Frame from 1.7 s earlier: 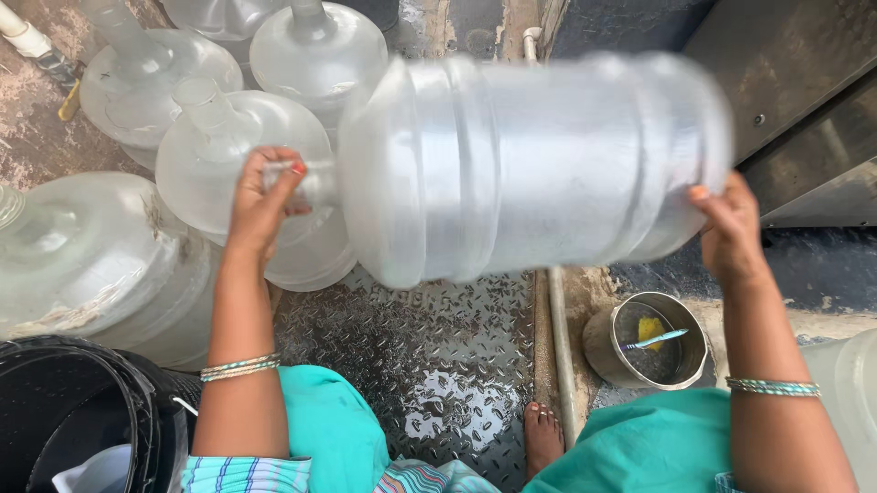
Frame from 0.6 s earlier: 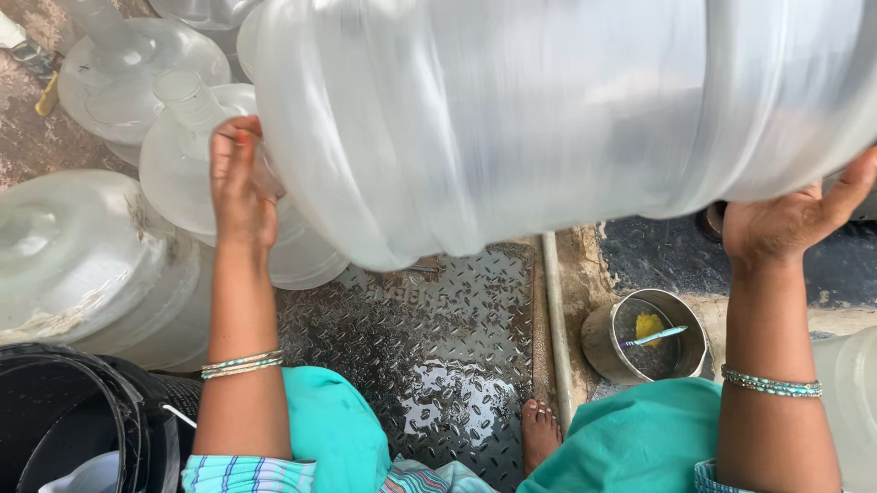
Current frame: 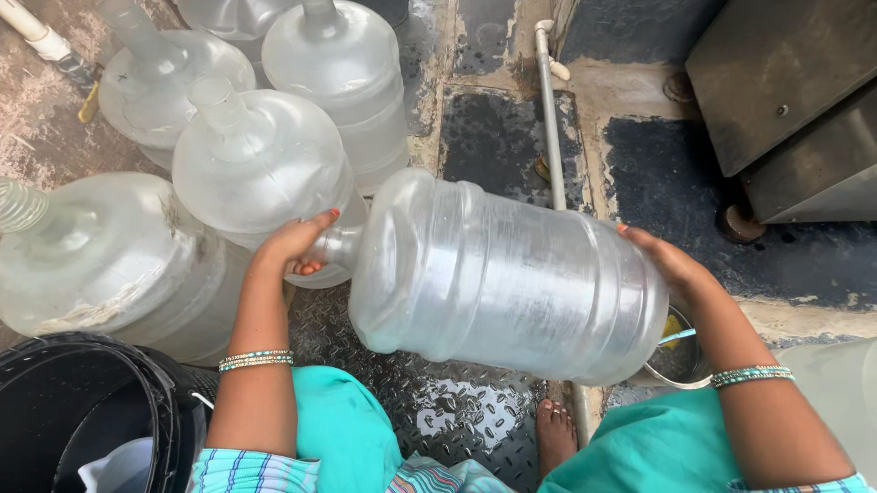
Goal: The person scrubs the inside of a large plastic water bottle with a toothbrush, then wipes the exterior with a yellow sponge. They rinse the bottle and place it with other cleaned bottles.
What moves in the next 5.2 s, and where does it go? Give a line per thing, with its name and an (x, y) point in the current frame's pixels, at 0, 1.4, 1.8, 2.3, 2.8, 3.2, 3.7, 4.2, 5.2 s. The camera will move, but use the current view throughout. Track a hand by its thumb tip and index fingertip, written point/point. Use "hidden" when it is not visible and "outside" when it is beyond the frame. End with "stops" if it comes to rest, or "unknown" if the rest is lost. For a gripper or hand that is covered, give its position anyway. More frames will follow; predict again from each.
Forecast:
large clear plastic water bottle: (504, 279) (556, 143) (529, 236) (550, 130) (517, 260) (560, 121) (522, 232) (531, 126) (545, 131)
left hand: (336, 207)/(320, 226) (261, 170)/(268, 195) (327, 187)/(323, 191) (230, 162)/(260, 146) (337, 200)/(327, 218) (222, 158)/(226, 137) (321, 189)/(323, 207) (236, 167)/(243, 156) (270, 176)/(278, 156)
right hand: (629, 225)/(617, 238) (793, 180)/(760, 135) (679, 197)/(665, 220) (797, 193)/(738, 156) (646, 201)/(637, 210) (782, 181)/(745, 152) (672, 192)/(650, 197) (818, 178)/(765, 136) (784, 182)/(721, 154)

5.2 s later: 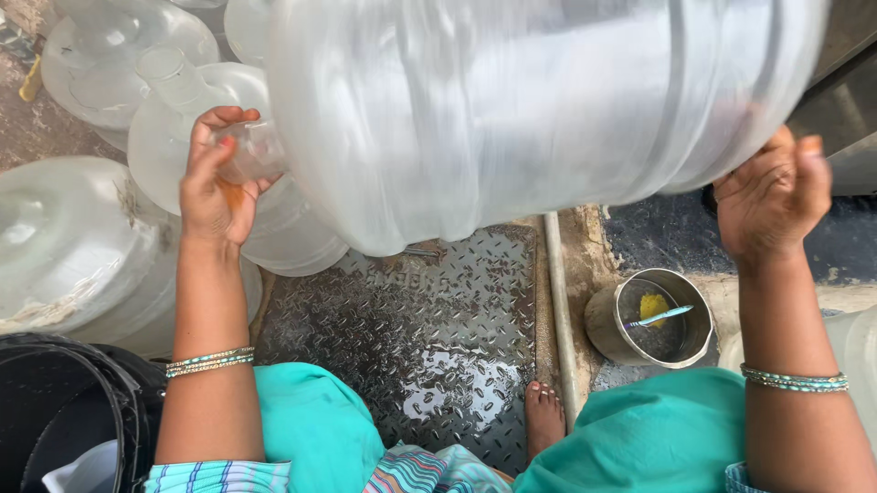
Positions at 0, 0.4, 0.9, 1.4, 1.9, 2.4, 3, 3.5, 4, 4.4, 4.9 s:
large clear plastic water bottle: (541, 93) (536, 122) (507, 197) (532, 137) (504, 238) (501, 163) (442, 242) (438, 247) (439, 244) (446, 247) (456, 250)
left hand: (234, 146)/(242, 124) (234, 135)/(281, 140) (283, 166)/(284, 177) (203, 151)/(258, 165) (304, 186)/(299, 219) (206, 162)/(218, 153) (392, 135)/(372, 123) (637, 345)/(626, 305) outside outside (719, 487)/(735, 446)
right hand: (801, 151)/(731, 120) (771, 146)/(720, 108) (650, 177)/(658, 177) (790, 166)/(723, 124) (645, 205)/(640, 219) (765, 179)/(724, 134) (560, 194)/(568, 181) (445, 232)/(467, 153) (441, 234)/(460, 162) (442, 236)/(461, 164) (471, 228)/(500, 172)

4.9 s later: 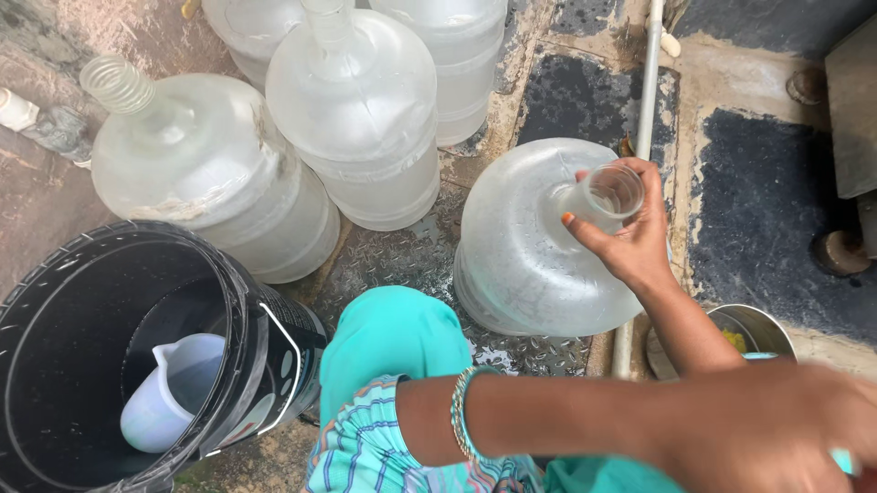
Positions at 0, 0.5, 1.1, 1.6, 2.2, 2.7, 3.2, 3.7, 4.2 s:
large clear plastic water bottle: (548, 240) (648, 228) (645, 96) (597, 176) (594, 198) (589, 202) stops
left hand: outside (488, 155)/(473, 147) (471, 149)/(416, 15) (495, 139)/(476, 108) (503, 145)/(478, 121) (501, 147)/(475, 126) (502, 142)/(477, 127) (502, 142)/(479, 128) (493, 144)/(468, 135)
right hand: (570, 221)/(615, 171) (679, 167)/(756, 135) (848, 210)/(824, 200) (806, 250)/(771, 265) (787, 266)/(755, 290) (778, 270)/(747, 296) (779, 267)/(744, 302) (774, 269)/(742, 305) (786, 256)/(754, 280)

